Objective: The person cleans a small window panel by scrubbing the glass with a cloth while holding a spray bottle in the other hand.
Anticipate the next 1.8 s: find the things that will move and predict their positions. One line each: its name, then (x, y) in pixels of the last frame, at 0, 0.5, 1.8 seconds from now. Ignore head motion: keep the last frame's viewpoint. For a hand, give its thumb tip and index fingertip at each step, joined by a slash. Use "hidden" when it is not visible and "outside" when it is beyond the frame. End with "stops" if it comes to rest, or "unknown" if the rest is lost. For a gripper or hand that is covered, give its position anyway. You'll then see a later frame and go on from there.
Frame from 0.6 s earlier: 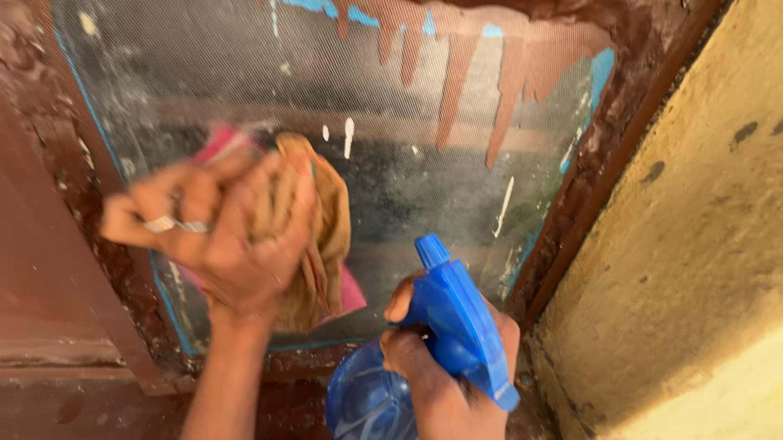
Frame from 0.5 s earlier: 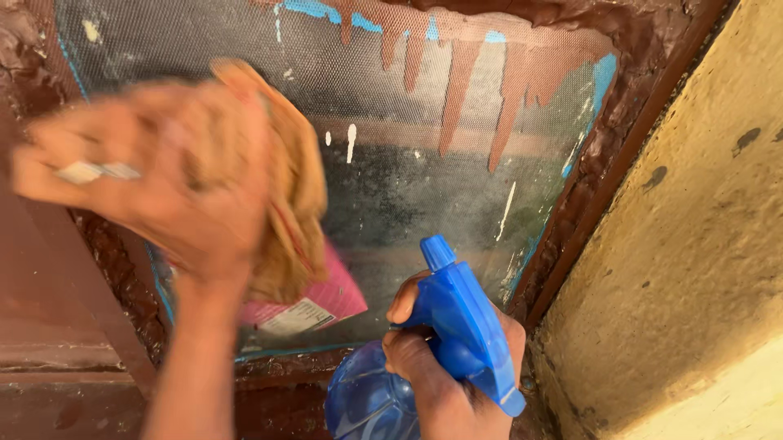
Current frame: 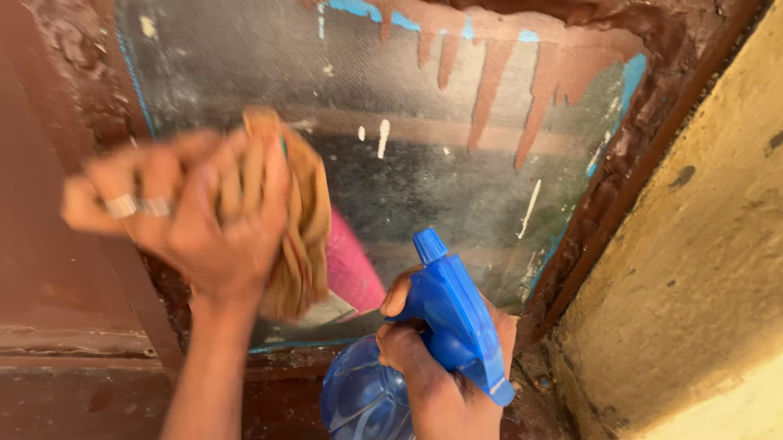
tan cleaning cloth: (279, 210) (240, 236) (249, 279)
blue spray bottle: (417, 343) (401, 341) (353, 378)
left hand: (249, 162)/(229, 155) (223, 170)/(199, 167) (246, 223)/(224, 224)
right hand: (391, 331)/(392, 309) (377, 330)/(382, 306) (330, 362)/(335, 336)

